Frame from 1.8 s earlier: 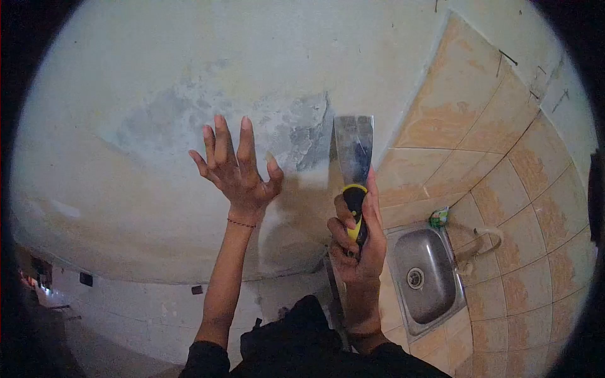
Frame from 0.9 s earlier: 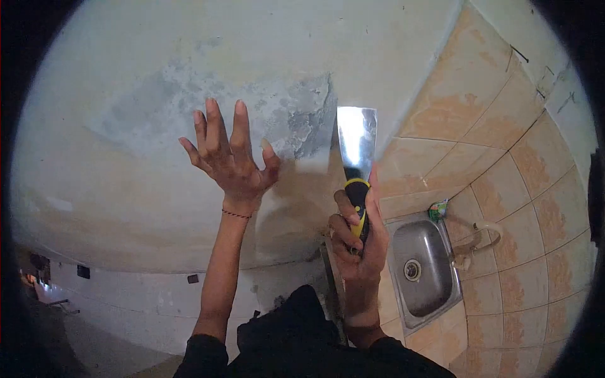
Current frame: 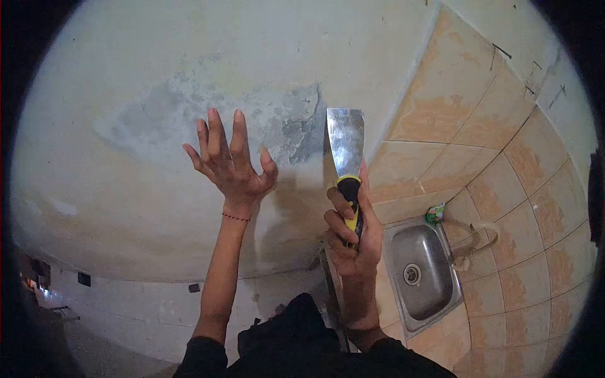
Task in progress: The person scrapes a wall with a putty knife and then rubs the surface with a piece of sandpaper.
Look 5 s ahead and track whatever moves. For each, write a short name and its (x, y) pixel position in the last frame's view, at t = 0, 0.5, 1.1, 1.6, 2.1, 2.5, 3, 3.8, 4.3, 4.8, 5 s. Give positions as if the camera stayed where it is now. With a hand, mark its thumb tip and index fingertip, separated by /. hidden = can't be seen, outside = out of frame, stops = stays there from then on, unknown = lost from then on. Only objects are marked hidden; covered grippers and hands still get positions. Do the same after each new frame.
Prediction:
putty knife with black and yellow handle: (348, 173) (348, 171) (356, 183) (339, 176) (337, 167) (321, 170) (321, 187) (326, 187) (329, 184) (333, 180) (334, 180)
right hand: (369, 188)/(356, 160) (367, 189)/(357, 159) (374, 199)/(366, 167) (336, 197)/(339, 168) (331, 190)/(336, 158) (316, 191)/(317, 156) (318, 206)/(327, 177) (324, 205)/(330, 174) (328, 205)/(332, 176) (331, 198)/(334, 171) (331, 200)/(335, 173)

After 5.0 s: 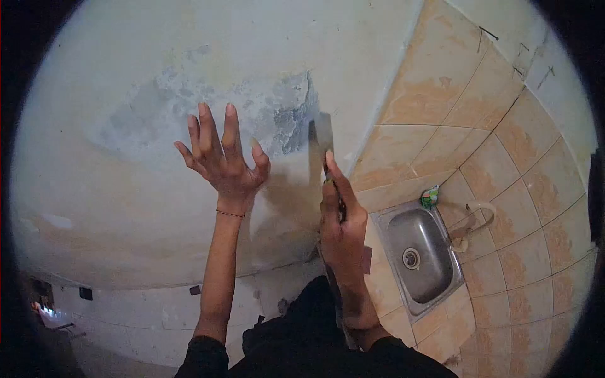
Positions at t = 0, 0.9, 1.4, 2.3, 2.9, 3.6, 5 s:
putty knife with black and yellow handle: (329, 166) (343, 182) (325, 184) (326, 175) (323, 167) stops
right hand: (328, 186)/(329, 160) (350, 196)/(339, 171) (342, 194)/(338, 218) (344, 184)/(337, 194) (344, 182)/(337, 201) (348, 184)/(345, 203) (346, 181)/(330, 165)

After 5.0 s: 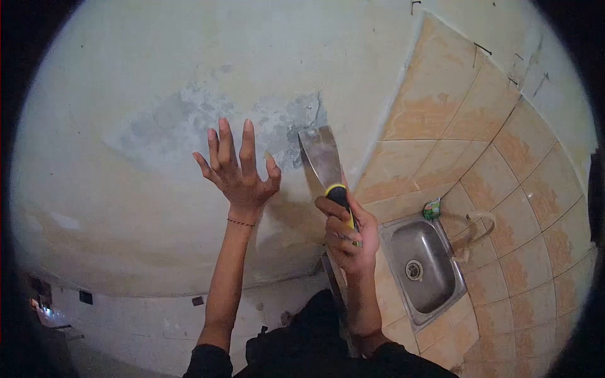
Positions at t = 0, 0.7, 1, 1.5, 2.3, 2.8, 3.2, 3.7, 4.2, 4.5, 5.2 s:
putty knife with black and yellow handle: (334, 182) (336, 177) (336, 180) (336, 175) (340, 201) (348, 193) (334, 186) (347, 179) (330, 174) stops
left hand: (267, 156)/(250, 122) (267, 156)/(251, 123) (267, 157)/(251, 122) (268, 157)/(250, 124) (267, 156)/(249, 122) (272, 141)/(262, 102) stops
right hand: (352, 193)/(337, 179) (354, 188)/(352, 204) (351, 190)/(349, 197) (355, 190)/(330, 167) (344, 229)/(342, 195) (370, 209)/(358, 177) (357, 205)/(340, 174) (350, 196)/(350, 167) (328, 196)/(332, 167) (332, 197)/(332, 171) (333, 196)/(334, 172)

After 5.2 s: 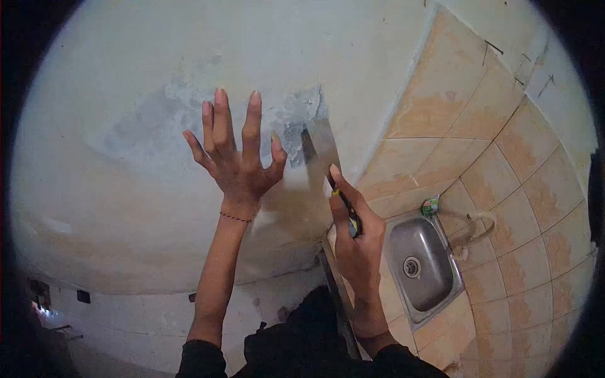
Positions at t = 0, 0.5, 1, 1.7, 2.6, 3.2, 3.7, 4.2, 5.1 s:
right hand: (334, 200)/(335, 174) (332, 193)/(334, 167) (333, 196)/(333, 171) (334, 194)/(335, 168) (347, 197)/(344, 216) (352, 198)/(354, 213) (353, 192)/(353, 206) (353, 193)/(353, 208) (353, 196)/(357, 214)

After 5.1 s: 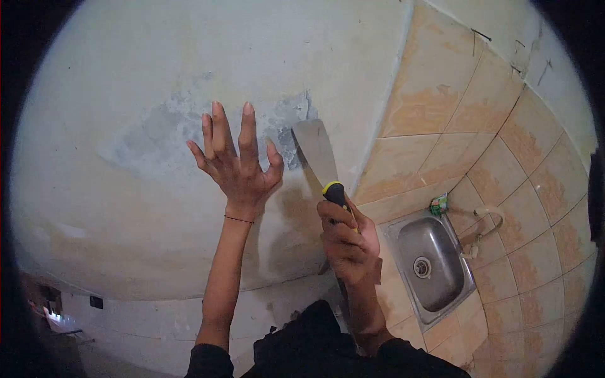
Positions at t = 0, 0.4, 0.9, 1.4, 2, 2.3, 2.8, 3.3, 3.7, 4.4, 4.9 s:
putty knife with black and yellow handle: (331, 181) (332, 180) (338, 199) (315, 179) (319, 178) (320, 175) (323, 176) (324, 176) (328, 192) (324, 183) (327, 181)
right hand: (347, 196)/(350, 212) (348, 194)/(349, 211) (360, 212)/(332, 191) (315, 201)/(317, 169) (321, 198)/(318, 174) (320, 196)/(319, 167) (322, 196)/(321, 171) (325, 197)/(320, 170) (349, 206)/(325, 183) (339, 196)/(338, 213) (341, 193)/(344, 212)

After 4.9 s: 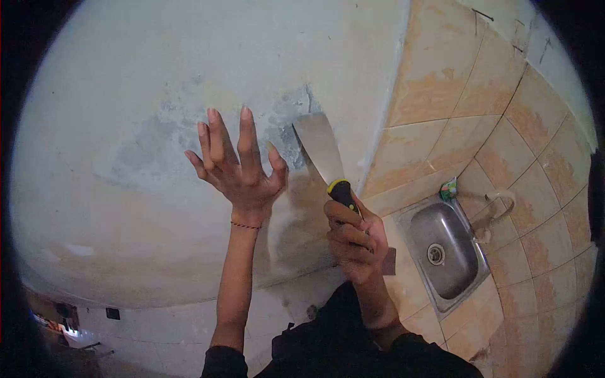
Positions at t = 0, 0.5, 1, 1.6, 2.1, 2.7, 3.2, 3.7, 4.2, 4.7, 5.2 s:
putty knife with black and yellow handle: (336, 179) (339, 180) (339, 181) (339, 178) (338, 181) (368, 169) (341, 190) (325, 210) (332, 181) stops
right hand: (352, 190)/(356, 210) (356, 192)/(359, 212) (360, 192)/(359, 210) (358, 190)/(360, 211) (357, 190)/(358, 210) (386, 181)/(360, 157) (342, 210)/(338, 180) (324, 233)/(328, 199) (356, 191)/(338, 180) (358, 191)/(357, 214) (357, 189)/(355, 215)

